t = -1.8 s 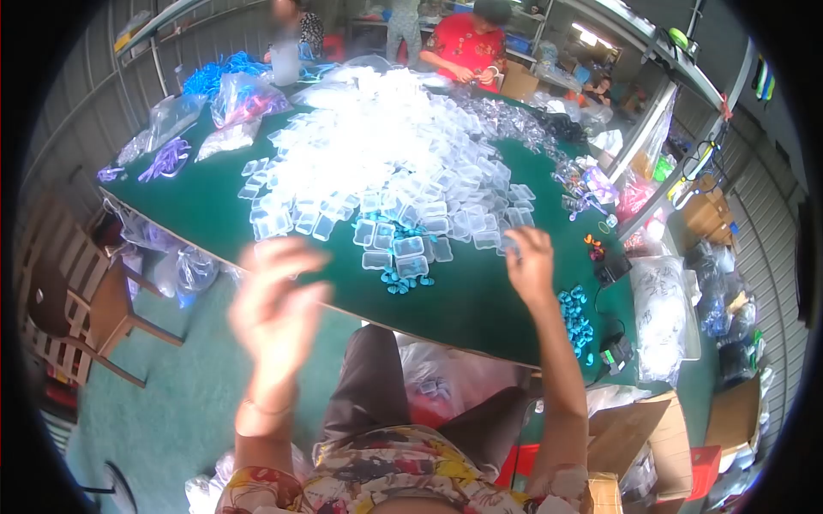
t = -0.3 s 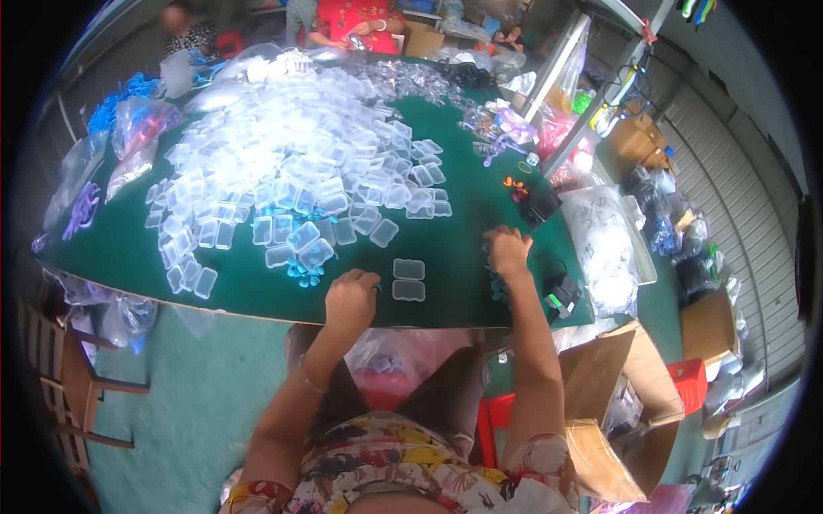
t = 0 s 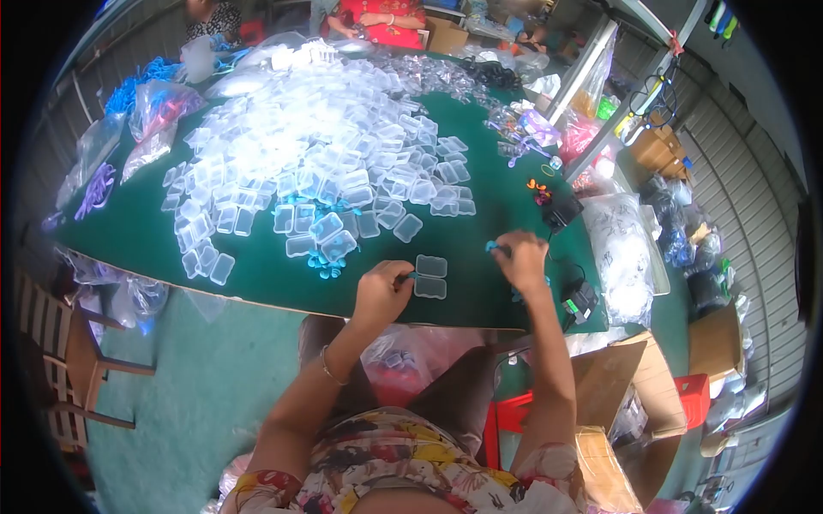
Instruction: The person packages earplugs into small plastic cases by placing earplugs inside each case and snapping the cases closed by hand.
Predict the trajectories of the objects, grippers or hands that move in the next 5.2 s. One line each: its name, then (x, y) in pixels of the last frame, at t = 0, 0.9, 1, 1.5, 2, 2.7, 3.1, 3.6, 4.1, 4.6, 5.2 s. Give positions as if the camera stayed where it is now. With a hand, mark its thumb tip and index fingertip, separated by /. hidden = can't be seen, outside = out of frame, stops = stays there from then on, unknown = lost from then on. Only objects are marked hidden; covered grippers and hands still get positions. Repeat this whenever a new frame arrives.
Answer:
clear plastic case: (431, 276) (428, 282) (431, 285) (420, 357) hidden hidden hidden hidden hidden hidden hidden
clear plastic case: (333, 238) (333, 238) (333, 238) (333, 238) (333, 238) (333, 238) (353, 239) (424, 288) (425, 289) (422, 285) (425, 293)
blue earplug: (413, 275) (424, 289) hidden hidden hidden hidden hidden hidden hidden hidden hidden
blue earplug: (491, 247) (435, 289) hidden hidden hidden hidden hidden hidden hidden hidden hidden
blue earplug: hidden hidden hidden hidden hidden hidden (327, 275) (356, 283) (385, 291) (424, 294) (421, 300)
blue earplug: hidden hidden hidden hidden hidden hidden hidden hidden (508, 248) (430, 291) (431, 300)
left hand: (409, 281)/(409, 268) (426, 299)/(422, 261) (424, 297)/(423, 266) (407, 359)/(406, 346) (362, 351)/(363, 346) (332, 309)/(332, 295) (324, 281)/(321, 274) (384, 287)/(377, 290) (382, 292)/(380, 286) (420, 300)/(417, 294) (420, 308)/(411, 275)
right hand: (495, 255)/(498, 249) (440, 276)/(440, 263) (439, 287)/(438, 273) (426, 364)/(428, 350) (400, 362)/(408, 341) (365, 289)/(358, 279) (373, 255)/(371, 250) (447, 306)/(448, 298) (512, 249)/(510, 244) (436, 298)/(437, 291) (436, 298)/(435, 278)

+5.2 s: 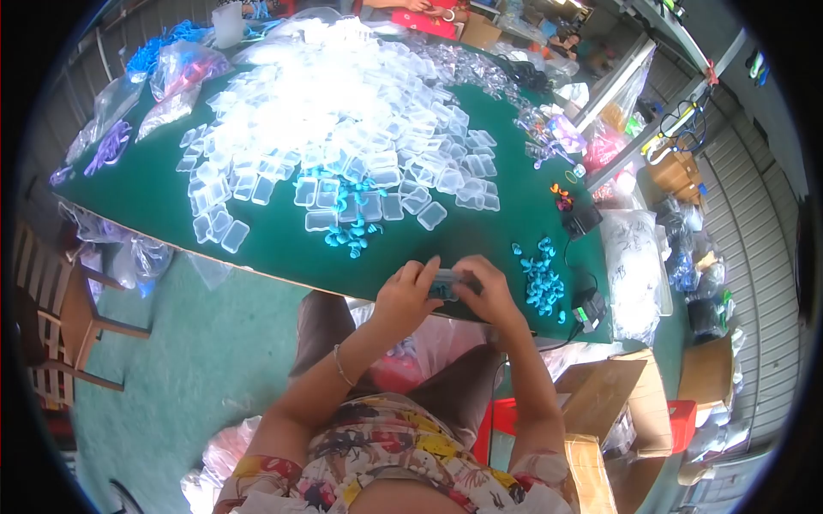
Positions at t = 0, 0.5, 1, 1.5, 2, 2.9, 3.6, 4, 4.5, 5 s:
clear plastic case: (445, 284) (430, 296) hidden hidden hidden hidden hidden hidden hidden hidden
clear plastic case: (424, 208) (424, 208) (449, 243) (449, 266) (448, 263) (456, 279) hidden hidden hidden hidden
clear plastic case: hidden hidden hidden hidden hidden hidden (461, 209) (470, 236) (461, 282) (456, 284)
blue earplug: hidden hidden hidden (408, 245) (445, 274) hidden hidden hidden hidden hidden
blue earplug: hidden hidden hidden (514, 251) (452, 271) hidden hidden hidden hidden hidden
blue earplug: hidden hidden hidden hidden hidden hidden hidden (370, 248) (419, 270) (420, 276)
left hand: (438, 299)/(434, 263) (423, 299)/(411, 297) (375, 241)/(375, 229) (402, 244)/(403, 238) (441, 276)/(441, 270) (444, 283)/(441, 272) (405, 305)/(406, 291) (366, 262)/(367, 249) (411, 274)/(418, 266) (417, 281)/(420, 273)
right hand: (455, 290)/(457, 270) (434, 258)/(433, 237) (459, 246)/(461, 232) (521, 250)/(525, 243) (455, 272)/(456, 268) (455, 289)/(455, 272) (453, 225)/(462, 201) (478, 236)/(476, 221) (472, 276)/(469, 262) (544, 257)/(544, 249)

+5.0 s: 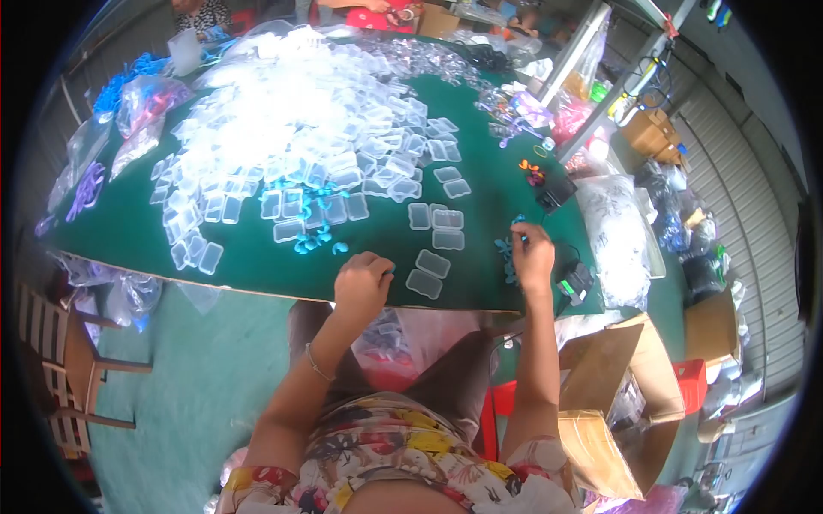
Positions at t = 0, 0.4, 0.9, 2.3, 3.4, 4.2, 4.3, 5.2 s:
clear plastic case: (447, 229) (447, 229) (447, 229) (447, 229) (447, 229) (429, 275) (429, 275) (430, 296)
blue earplug: (391, 271) (399, 271) (410, 271) hidden hidden hidden hidden hidden
blue earplug: (523, 238) (502, 243) (494, 245) hidden hidden hidden hidden hidden
blue earplug: hidden hidden hidden hidden (368, 260) (427, 284) (428, 283) hidden
left hand: (389, 277)/(390, 268) (388, 271)/(390, 262) (407, 278)/(409, 265) (423, 296)/(413, 287) (368, 264)/(368, 257) (423, 290)/(425, 279) (424, 290)/(424, 276) (422, 298)/(412, 295)
right hand: (516, 234)/(515, 226) (501, 246)/(500, 235) (495, 252)/(494, 243) (432, 299)/(430, 281) (505, 250)/(506, 241) (445, 292)/(443, 290) (440, 295)/(440, 292) (428, 305)/(426, 291)

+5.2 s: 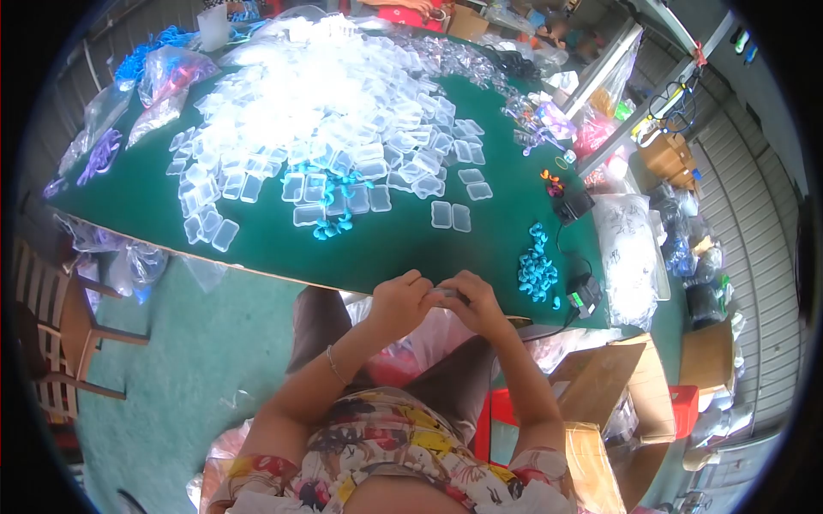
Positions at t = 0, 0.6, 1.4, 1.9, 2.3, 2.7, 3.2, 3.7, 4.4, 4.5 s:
clear plastic case: (450, 216) (435, 246) (440, 266) (440, 266) (441, 263) (443, 269) (437, 280) hidden hidden hidden
clear plastic case: hidden hidden hidden hidden hidden (429, 185) (429, 185) (428, 188) (449, 214) (445, 236)
blue earplug: hidden hidden (384, 249) (439, 270) (440, 274) (440, 278) hidden hidden hidden hidden
blue earplug: hidden hidden (537, 227) (459, 264) (450, 273) (450, 278) hidden hidden hidden hidden
left hand: (439, 296)/(429, 292) (357, 239)/(357, 225) (382, 249)/(381, 245) (432, 273)/(430, 267) (442, 285)/(437, 263) (442, 289)/(434, 258) (430, 284)/(423, 278) (425, 336)/(419, 329) (356, 221)/(355, 213) (366, 226)/(364, 216)
right hand: (443, 303)/(443, 289) (439, 271)/(438, 263) (546, 226)/(540, 213) (466, 269)/(470, 257) (460, 264)/(462, 254) (451, 265)/(450, 245) (439, 284)/(437, 270) (429, 199)/(426, 179) (464, 202)/(460, 195) (454, 220)/(450, 213)

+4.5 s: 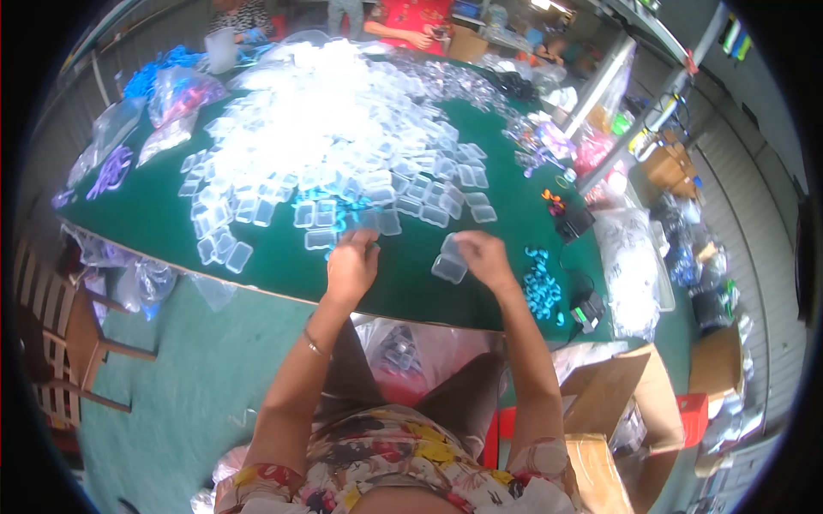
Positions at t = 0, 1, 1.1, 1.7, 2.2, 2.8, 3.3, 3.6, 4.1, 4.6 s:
clear plastic case: (451, 258) (450, 284) (450, 283) (449, 285) (447, 306) hidden hidden hidden hidden hidden
blue earplug: hidden (465, 287) (455, 287) (452, 298) hidden hidden hidden hidden hidden hidden
left hand: (376, 250)/(374, 240) (440, 288)/(436, 282) (442, 290)/(438, 283) (442, 305)/(438, 273) (440, 311)/(429, 307) (426, 361)/(412, 352) (468, 231)/(472, 215) (452, 234)/(452, 221) stops
right hand: (459, 243)/(456, 236) (466, 291)/(468, 281) (459, 294)/(462, 283) (456, 286)/(460, 270) (448, 315)/(445, 299) (458, 272)/(455, 261) (458, 181)/(461, 159) (467, 202)/(466, 190) (487, 165)/(485, 162) (414, 109)/(431, 103)

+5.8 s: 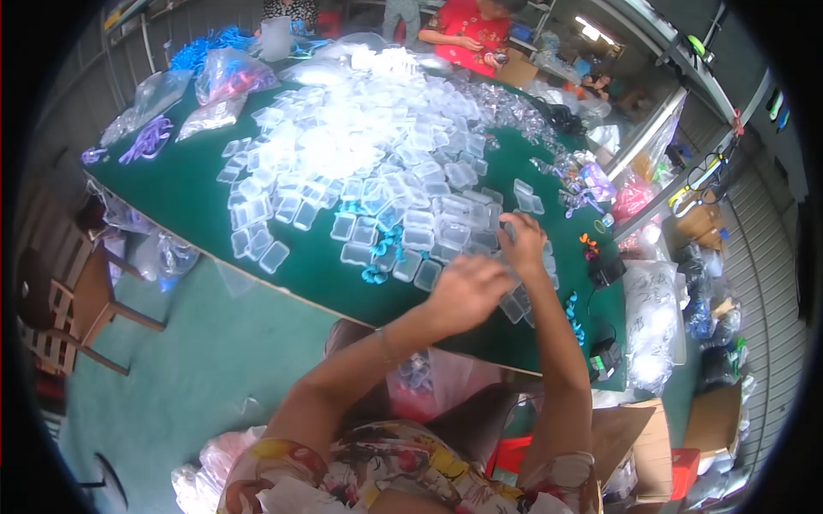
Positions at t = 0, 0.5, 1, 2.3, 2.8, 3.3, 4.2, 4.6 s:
clear plastic case: hidden (430, 279) (467, 320) (474, 331) (473, 326) (472, 329) (469, 331) (470, 344)
blue earplug: hidden hidden (412, 305) (444, 330) (474, 338) (469, 342) (464, 342) hidden
left hand: (494, 292)/(507, 283) (382, 292)/(384, 282) (410, 306)/(411, 297) (438, 328)/(441, 322) (472, 344)/(473, 338) (467, 354)/(470, 331) (460, 354)/(464, 323) (463, 347)/(460, 337)
right hand: (502, 232)/(505, 221) (424, 289)/(430, 265) (481, 322)/(485, 306) (567, 297)/(568, 294) (485, 340)/(487, 335) (487, 331)/(488, 325) (479, 325)/(482, 311) (470, 350)/(475, 336)

